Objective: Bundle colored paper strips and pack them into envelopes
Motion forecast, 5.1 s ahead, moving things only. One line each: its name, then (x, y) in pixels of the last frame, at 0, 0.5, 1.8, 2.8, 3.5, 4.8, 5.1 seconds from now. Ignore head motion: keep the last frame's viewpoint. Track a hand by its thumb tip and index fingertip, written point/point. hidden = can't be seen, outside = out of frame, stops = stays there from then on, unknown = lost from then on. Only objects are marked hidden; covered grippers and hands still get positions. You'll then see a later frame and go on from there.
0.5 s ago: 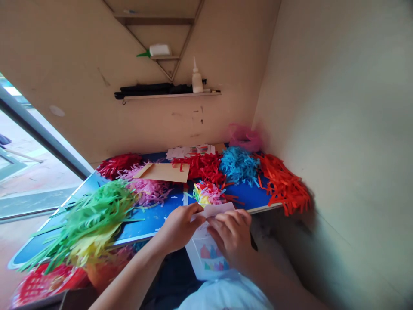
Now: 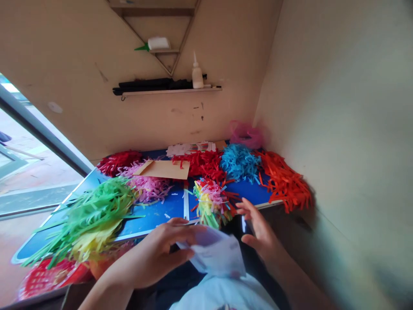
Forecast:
white envelope printed with colorful tassels: (216, 251) (207, 278) (197, 261) (196, 265) (193, 249) (208, 285) (211, 285)
left hand: (195, 246)/(204, 245) (183, 300)/(203, 299) (200, 277)/(198, 280) (191, 258)/(189, 268) (174, 260)/(164, 245) unknown
right hand: (245, 247)/(233, 214) (212, 299)/(205, 241) (196, 297)/(199, 223) (203, 268)/(200, 257) (233, 243)/(229, 244) (223, 290)/(226, 278) (220, 276)/(227, 275)

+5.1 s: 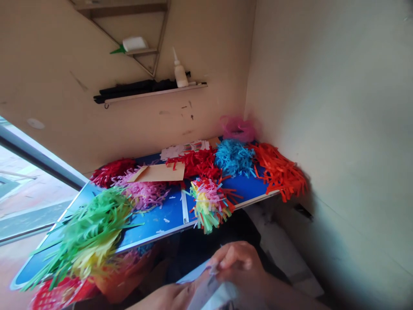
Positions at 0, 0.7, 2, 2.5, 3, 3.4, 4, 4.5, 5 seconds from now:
white envelope printed with colorful tassels: (210, 288) (223, 243) (218, 270) (180, 288) (171, 239) (148, 212) (147, 209) (168, 215) (189, 189)

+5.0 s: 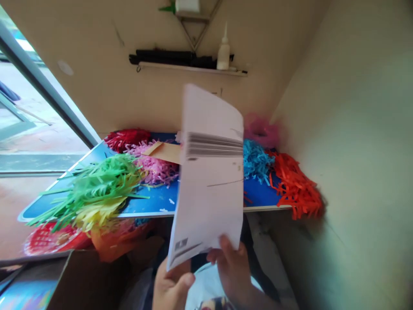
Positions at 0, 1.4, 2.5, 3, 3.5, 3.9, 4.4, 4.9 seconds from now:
white envelope printed with colorful tassels: (210, 177) (216, 240) hidden hidden (192, 282) (197, 261) (211, 258) (220, 254)
brown paper envelope: (165, 152) (165, 152) (165, 152) (149, 134) (188, 226) (193, 226) (208, 235) (214, 233)
right hand: (221, 240)/(213, 247) (232, 220)/(234, 222) (167, 183)/(167, 173) (157, 131)/(157, 134) (222, 205)/(219, 204) (221, 212)/(223, 213) (210, 223)/(209, 220) (214, 218)/(211, 221)

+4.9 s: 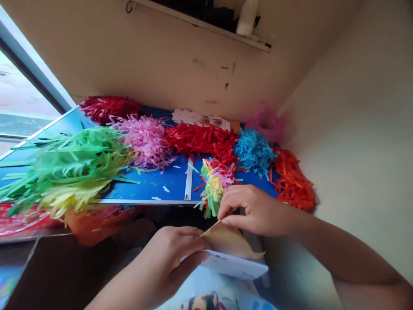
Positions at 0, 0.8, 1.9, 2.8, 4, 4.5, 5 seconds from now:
white envelope printed with colorful tassels: (231, 265) (230, 269) (202, 230) (207, 232) (187, 243) (206, 139) (174, 175)
brown paper envelope: (227, 241) (226, 242) (199, 205) (192, 206) (199, 218) (178, 184) (150, 204)
left hand: (206, 254)/(210, 261) (208, 257)/(214, 263) (179, 230)/(181, 224) (181, 237)/(183, 231) (152, 239)/(144, 236) (150, 168)/(147, 170) (161, 203)/(165, 182)
right hand: (223, 219)/(221, 224) (221, 223)/(217, 221) (202, 239)/(204, 237) (195, 225)/(199, 231) (231, 253)/(229, 223) (239, 206)/(226, 197) (174, 214)/(167, 204)

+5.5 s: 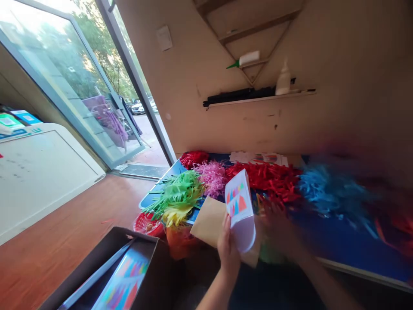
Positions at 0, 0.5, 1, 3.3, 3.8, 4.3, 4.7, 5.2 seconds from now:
white envelope printed with colorful tassels: (239, 209) (233, 207) (270, 198) (359, 294) (281, 242) outside (340, 291) (303, 264)
bundle of multicolored paper strips: (279, 225) (276, 230) (286, 248) hidden (296, 230) (337, 284) hidden hidden
left hand: (230, 230)/(229, 216) (226, 222)/(225, 212) (250, 222)/(254, 207) (266, 219)/(260, 218) (233, 233)/(231, 227) (278, 302)/(266, 264) (279, 266)/(268, 252) (279, 264)/(267, 245)

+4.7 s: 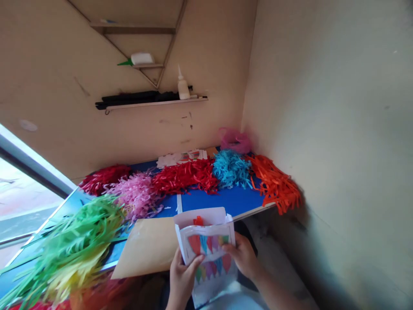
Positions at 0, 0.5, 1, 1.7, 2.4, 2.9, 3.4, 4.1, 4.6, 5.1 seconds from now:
white envelope printed with colorful tassels: (208, 254) (211, 245) (216, 232) stops
brown paper envelope: (148, 247) (148, 247) (140, 251) (139, 264) (157, 231) (163, 224) (170, 217) (189, 220) (191, 230) (202, 221)
left hand: (202, 251)/(195, 245) (204, 249)/(196, 239) (131, 268)/(133, 272) (148, 294)/(147, 266) (166, 255)/(165, 237) (171, 258)/(170, 248) (178, 266)/(174, 267) unknown
right hand: (221, 243)/(219, 242) (226, 230)/(229, 233) (239, 228)/(244, 222) (196, 240)/(200, 217) (215, 238)/(210, 230) (216, 241)/(214, 234) (220, 241)/(220, 242) (224, 249)/(222, 252) (234, 246)/(235, 255) (245, 252)/(239, 257)

